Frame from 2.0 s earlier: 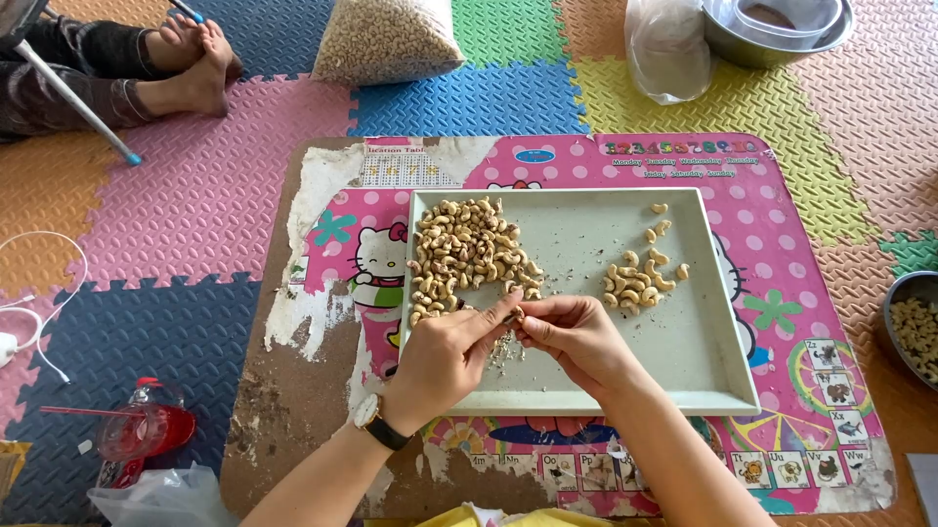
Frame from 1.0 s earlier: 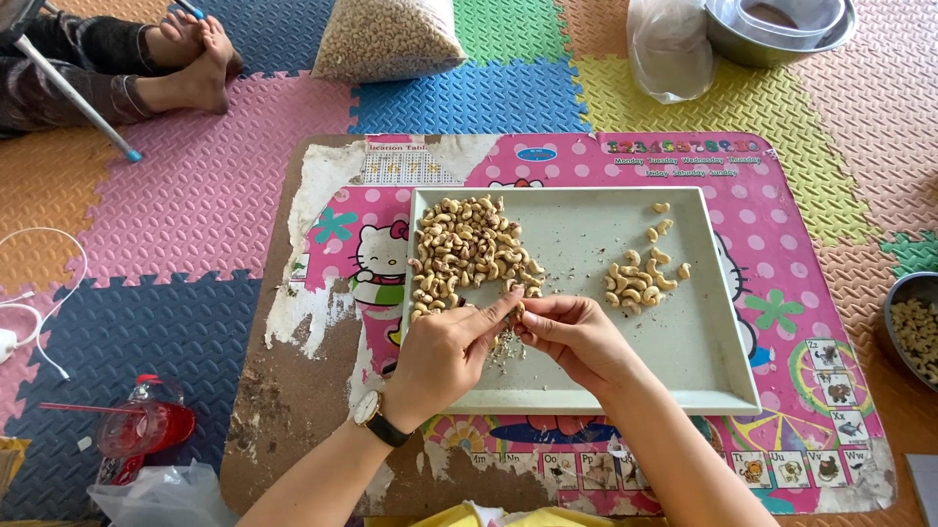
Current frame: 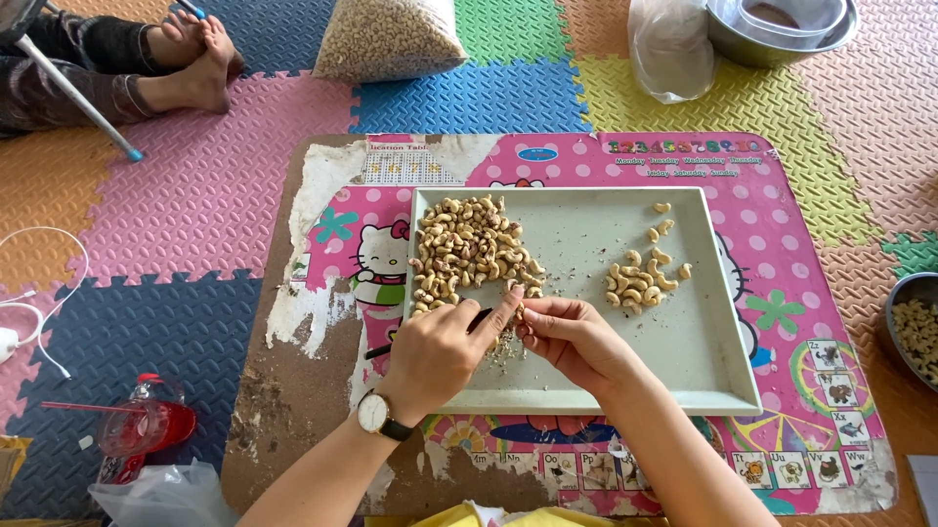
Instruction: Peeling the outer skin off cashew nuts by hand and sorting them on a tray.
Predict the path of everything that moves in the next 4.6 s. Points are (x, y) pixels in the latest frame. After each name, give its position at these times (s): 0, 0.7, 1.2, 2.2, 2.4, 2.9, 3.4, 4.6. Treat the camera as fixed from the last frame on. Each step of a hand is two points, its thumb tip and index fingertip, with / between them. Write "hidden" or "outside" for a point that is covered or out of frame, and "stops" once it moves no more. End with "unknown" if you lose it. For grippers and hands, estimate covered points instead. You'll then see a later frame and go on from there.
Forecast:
small black-handled peeling knife: (481, 318) (502, 319) (477, 319) (502, 315) (503, 317) (495, 323) (507, 319) (499, 320)

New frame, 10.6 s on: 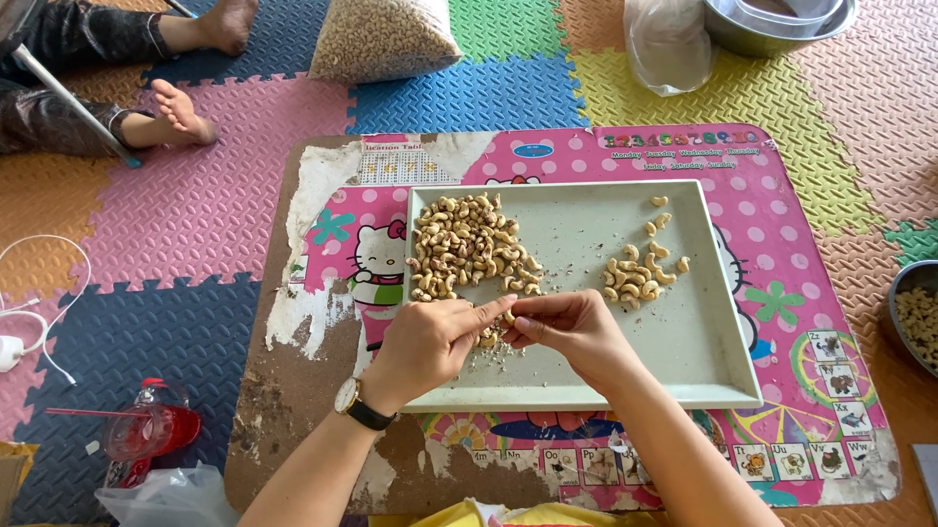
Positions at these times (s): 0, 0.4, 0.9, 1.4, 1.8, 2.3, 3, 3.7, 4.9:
small black-handled peeling knife: (491, 324) (490, 319) (487, 318) (468, 318) (486, 326) (493, 319) (487, 325) stops

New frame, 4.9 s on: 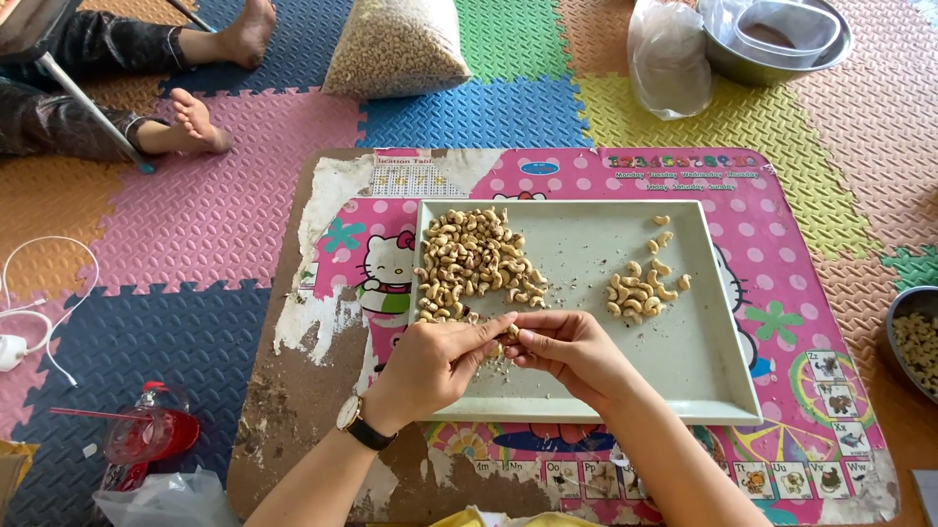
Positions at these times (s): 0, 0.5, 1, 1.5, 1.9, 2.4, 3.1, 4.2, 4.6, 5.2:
small black-handled peeling knife: (495, 338) (492, 337) (494, 338) (494, 336) (492, 332) (474, 331) (506, 335) (507, 332) (475, 337) (504, 335)
left hand: (491, 342)/(518, 320) (493, 338)/(519, 317) (492, 339)/(516, 324) (491, 338)/(516, 313) (486, 333)/(512, 307) (491, 329)/(496, 311) (499, 349)/(523, 309) stops

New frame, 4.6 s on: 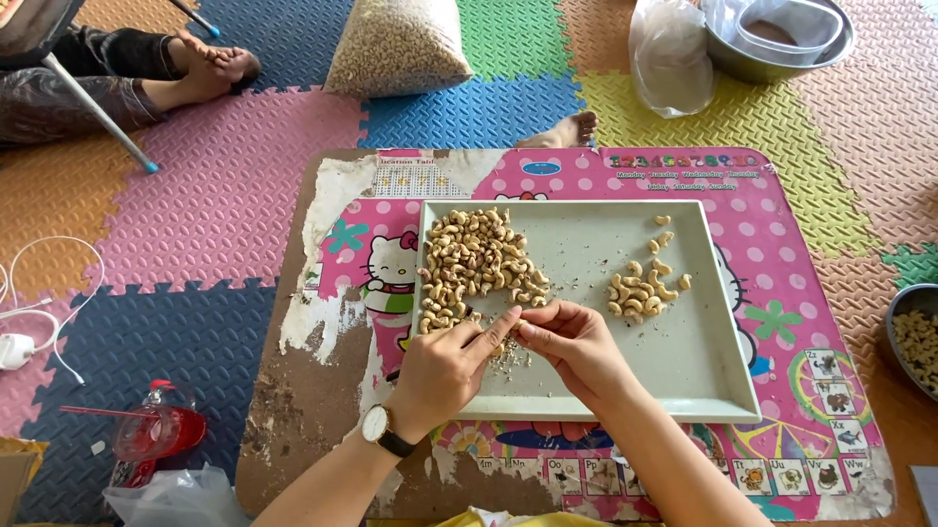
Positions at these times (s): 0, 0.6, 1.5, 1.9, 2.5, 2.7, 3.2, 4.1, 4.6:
small black-handled peeling knife: (476, 338) (506, 336) (504, 330) (501, 332) (480, 327) (464, 338) (482, 335) (462, 337) (479, 337)
cashew nut: (517, 326) (521, 324) (520, 320) (522, 321) (520, 323) (512, 327) (513, 328) (500, 334) (512, 334)
left hand: (486, 343)/(515, 305) (498, 351)/(521, 309) (494, 347)/(519, 304) (488, 346)/(518, 303) (485, 334)/(494, 306) (485, 337)/(481, 337) (491, 332)/(479, 337) (494, 338)/(501, 320) (495, 340)/(513, 299)
right hand: (532, 332)/(530, 321) (534, 331)/(522, 315) (532, 328)/(527, 310) (533, 327)/(529, 312) (537, 322)/(527, 311) (527, 330)/(519, 315) (529, 335)/(522, 308) (515, 347)/(509, 334) (527, 333)/(515, 309)

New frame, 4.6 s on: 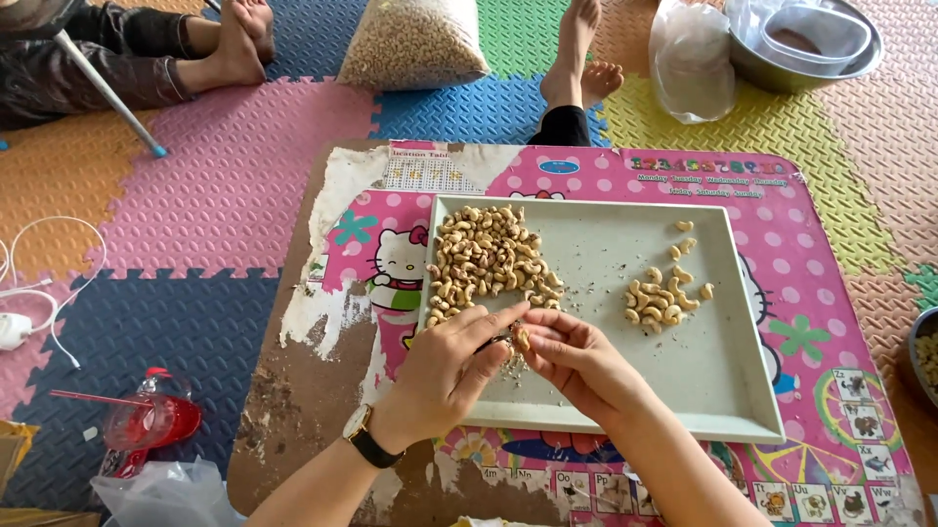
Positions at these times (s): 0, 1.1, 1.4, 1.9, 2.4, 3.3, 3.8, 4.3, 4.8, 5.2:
small black-handled peeling knife: (491, 343) (492, 340) (486, 342) (471, 334) (488, 353) (497, 333) (518, 347) stops
cashew nut: (522, 338) (528, 335) (527, 337) (628, 316) hidden hidden hidden hidden hidden hidden
left hand: (508, 346)/(527, 303) (491, 355)/(528, 309) (491, 341)/(527, 315) (490, 334)/(487, 326) (497, 363)/(500, 354) (497, 331)/(512, 309) (519, 354)/(543, 318) (503, 359)/(537, 314) (503, 355)/(534, 316) (514, 359)/(538, 318)
right hand: (539, 338)/(526, 313) (538, 339)/(536, 313) (541, 338)/(533, 316) (597, 303)/(580, 284) (567, 324)/(557, 309) (543, 329)/(526, 321) (546, 329)/(532, 323) (547, 332)/(534, 328) stops

